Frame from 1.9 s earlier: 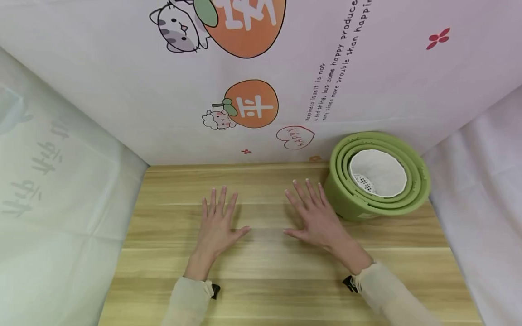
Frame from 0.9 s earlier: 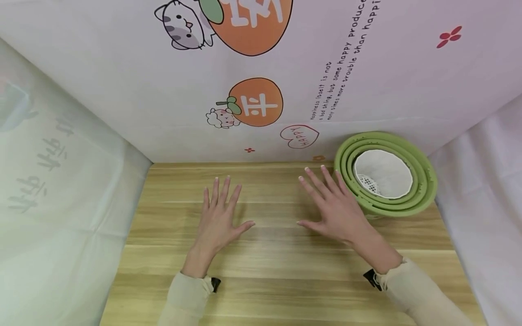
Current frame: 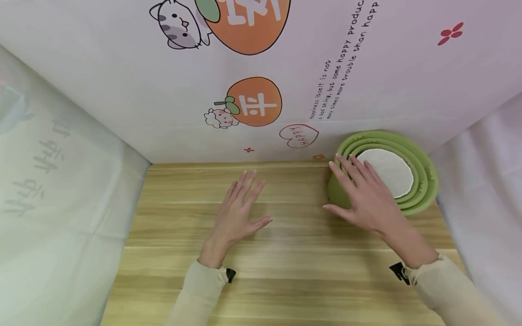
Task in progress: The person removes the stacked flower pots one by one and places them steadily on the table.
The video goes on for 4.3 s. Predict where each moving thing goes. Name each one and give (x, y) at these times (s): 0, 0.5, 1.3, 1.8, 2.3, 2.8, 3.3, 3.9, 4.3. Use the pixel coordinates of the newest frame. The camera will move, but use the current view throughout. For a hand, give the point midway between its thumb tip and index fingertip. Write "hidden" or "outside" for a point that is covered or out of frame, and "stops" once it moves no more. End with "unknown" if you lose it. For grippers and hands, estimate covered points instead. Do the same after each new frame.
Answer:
left hand: (273, 200) (287, 190) (307, 188) (320, 185) (328, 184) (336, 181) (343, 182) (352, 180) (355, 181)
right hand: (334, 185) (352, 177) (372, 172) (395, 168) (407, 163) (417, 160) (423, 159) stops

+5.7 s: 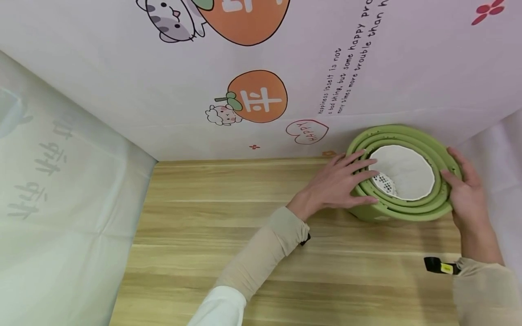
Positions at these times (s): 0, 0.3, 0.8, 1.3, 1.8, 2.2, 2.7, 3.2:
left hand: (383, 187) (384, 186) (385, 186) (383, 188) (387, 187) (388, 187) (392, 183) (394, 182)

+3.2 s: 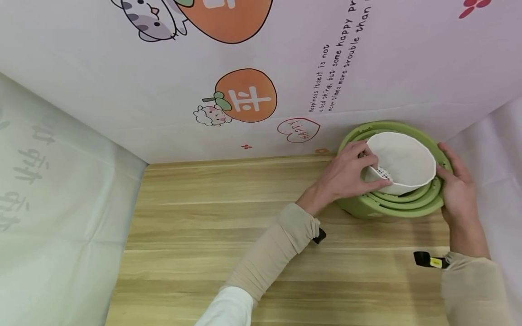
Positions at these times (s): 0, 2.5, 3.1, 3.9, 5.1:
small white flower pot: (400, 164) (397, 144) (372, 142) (341, 137) (308, 132)
left hand: (387, 180) (378, 161) (356, 158) (330, 158) (303, 158)

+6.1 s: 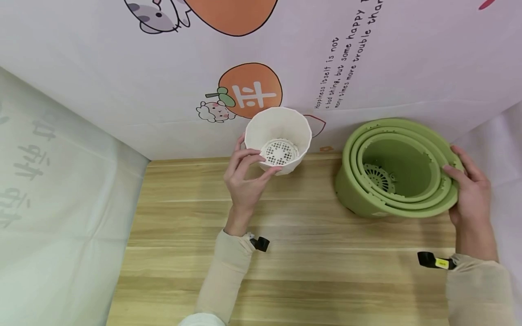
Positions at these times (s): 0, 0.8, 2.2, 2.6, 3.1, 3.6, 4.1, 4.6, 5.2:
small white flower pot: (278, 141) (246, 145) (212, 154) (209, 158) (204, 161) (199, 163) (196, 164) stops
left hand: (277, 164) (250, 169) (220, 175) (217, 176) (212, 178) (208, 180) (205, 179) (201, 178) (200, 178)

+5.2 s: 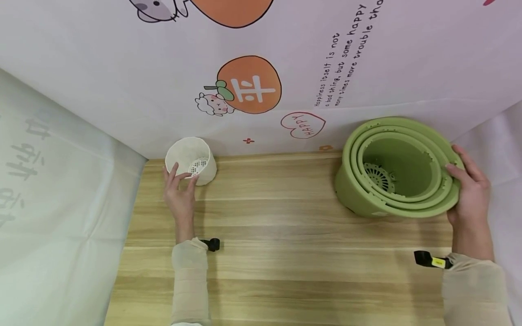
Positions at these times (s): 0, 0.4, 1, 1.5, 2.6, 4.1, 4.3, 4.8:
left hand: (198, 175) (198, 168) (205, 165) (226, 163) (317, 173) (375, 185) (377, 186) (381, 186)

